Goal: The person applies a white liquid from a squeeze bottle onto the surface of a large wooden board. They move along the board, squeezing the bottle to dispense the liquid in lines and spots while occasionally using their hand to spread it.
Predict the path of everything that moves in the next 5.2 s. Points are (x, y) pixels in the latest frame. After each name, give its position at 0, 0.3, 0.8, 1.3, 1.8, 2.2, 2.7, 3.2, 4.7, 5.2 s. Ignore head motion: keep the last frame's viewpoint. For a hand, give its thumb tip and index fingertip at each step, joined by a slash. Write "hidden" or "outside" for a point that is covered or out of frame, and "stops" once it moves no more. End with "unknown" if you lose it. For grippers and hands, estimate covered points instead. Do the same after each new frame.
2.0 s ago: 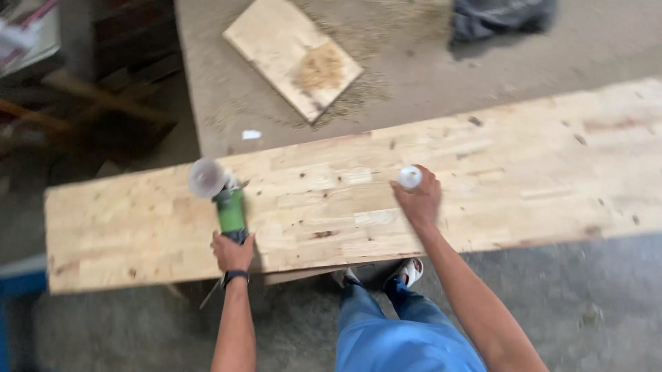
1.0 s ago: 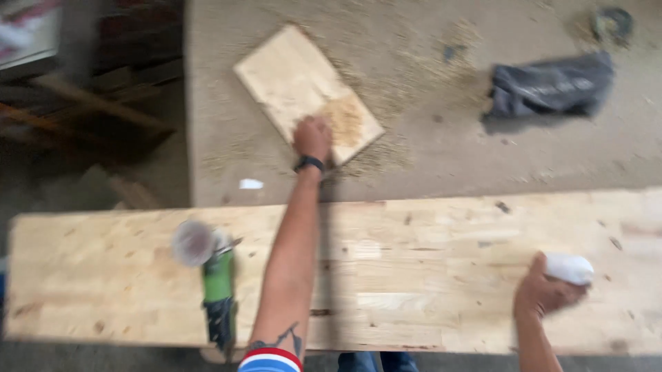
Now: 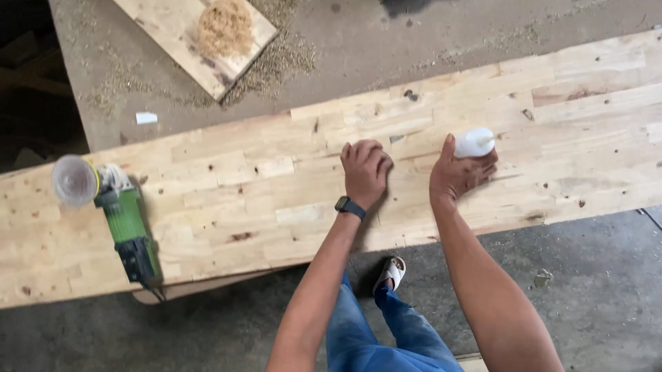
white plastic squeeze bottle: (474, 144) (472, 139) (471, 135) (471, 135) (471, 136) (470, 136) (471, 136) (469, 134) (430, 186) (432, 186)
left hand: (392, 157)/(384, 161) (388, 156)/(381, 158) (390, 158)/(369, 125) (387, 163)/(367, 115) (388, 154)/(366, 113) (383, 157)/(367, 119) (390, 157)/(362, 116) (293, 192)/(270, 177) (275, 206)/(247, 197) (276, 206)/(247, 196)
right hand: (446, 137)/(491, 147) (447, 134)/(486, 142) (447, 133)/(491, 141) (445, 133)/(491, 139) (446, 132)/(488, 138) (446, 133)/(485, 139) (446, 133)/(487, 139) (441, 133)/(486, 136) (424, 196)/(436, 188) (425, 195)/(437, 187)

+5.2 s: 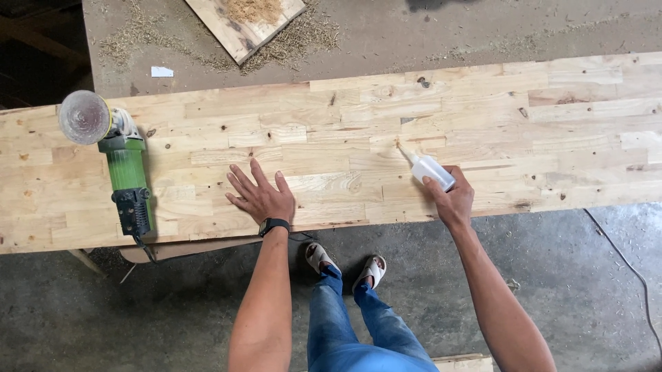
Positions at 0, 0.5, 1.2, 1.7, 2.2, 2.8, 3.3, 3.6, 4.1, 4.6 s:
white plastic squeeze bottle: (431, 172) (431, 169) (465, 173) (459, 176) (430, 169) (429, 168) (428, 166) (439, 169) (509, 174) (499, 173)
left hand: (280, 176)/(253, 163) (280, 176)/(253, 163) (397, 169)/(390, 134) (386, 175)/(388, 159) (290, 187)/(268, 169) (291, 185)/(269, 169) (292, 186)/(270, 169) (292, 186)/(270, 169) (294, 185)/(278, 166) (388, 178)/(400, 153)
right hand: (425, 178)/(436, 173) (425, 176)/(436, 171) (448, 184)/(479, 172) (443, 186)/(465, 168) (420, 182)/(437, 166) (418, 178)/(435, 164) (420, 176)/(435, 162) (433, 179)/(447, 164) (481, 171)/(523, 169) (475, 170)/(516, 168)

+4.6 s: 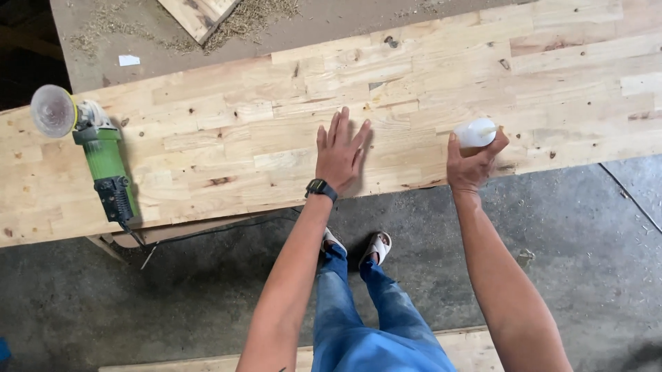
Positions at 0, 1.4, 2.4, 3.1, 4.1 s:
white plastic squeeze bottle: (476, 133) (478, 133) (413, 214) (413, 212) (403, 177)
left hand: (361, 149)/(370, 121) (364, 202)/(375, 181) (294, 189)/(255, 157) stops
right hand: (451, 132)/(493, 126) (451, 133)/(491, 125) (404, 223)/(419, 211) (405, 223)/(415, 208) (390, 186)/(409, 179)

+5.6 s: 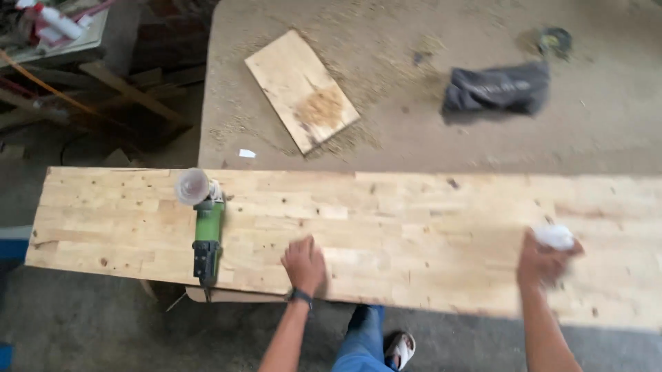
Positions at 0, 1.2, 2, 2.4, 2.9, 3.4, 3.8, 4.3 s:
white plastic squeeze bottle: (553, 238) outside outside outside outside outside stops
left hand: (320, 248)/(312, 236) (459, 184)/(460, 191) (591, 194)/(587, 192) (593, 194)/(584, 182) (602, 186)/(592, 185) (597, 187)/(583, 183) (592, 188)/(587, 183) (579, 221)/(574, 194)
right hand: (529, 230)/(569, 241) (634, 261)/outside outside outside outside outside outside outside

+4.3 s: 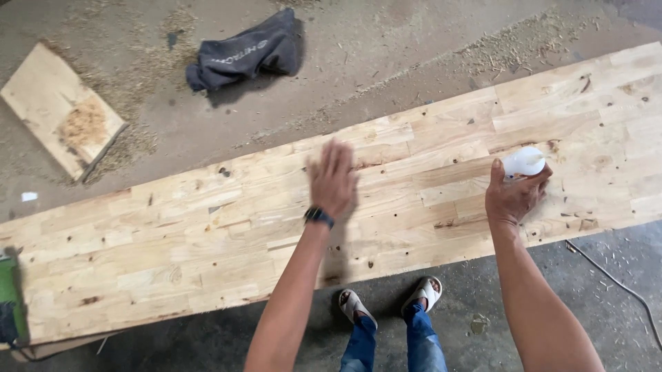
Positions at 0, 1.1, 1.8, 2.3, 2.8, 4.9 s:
white plastic squeeze bottle: (522, 163) (403, 168) (402, 164) (402, 162) (400, 160) (547, 159)
left hand: (353, 170)/(344, 143) (263, 229)/(235, 213) (263, 228)/(235, 213) (262, 228)/(235, 212) (263, 228)/(235, 212) (285, 133)/(285, 130)
right hand: (498, 161)/(544, 163) (393, 173)/(411, 168) (391, 168)/(412, 164) (390, 167)/(413, 161) (389, 165)/(410, 159) (520, 150)/(553, 176)

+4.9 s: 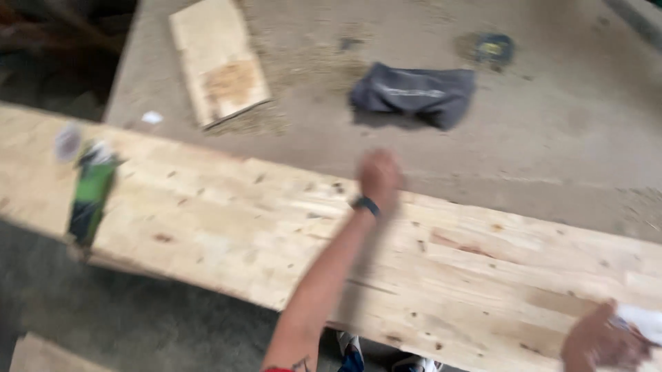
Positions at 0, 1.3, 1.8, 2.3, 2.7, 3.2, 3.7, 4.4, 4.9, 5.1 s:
white plastic squeeze bottle: (639, 323) (633, 326) (632, 325) (628, 314) (619, 308) (614, 301) (614, 299) (617, 298) (544, 317) (504, 313)
right hand: (614, 301)/(636, 341) (603, 305)/(656, 353) (604, 303)/(659, 351) (590, 294)/(644, 339) (584, 291)/(635, 328) (580, 286)/(627, 318) (580, 284)/(630, 318) (580, 283)/(633, 316) (516, 316)/(544, 315) (486, 319)/(510, 315)

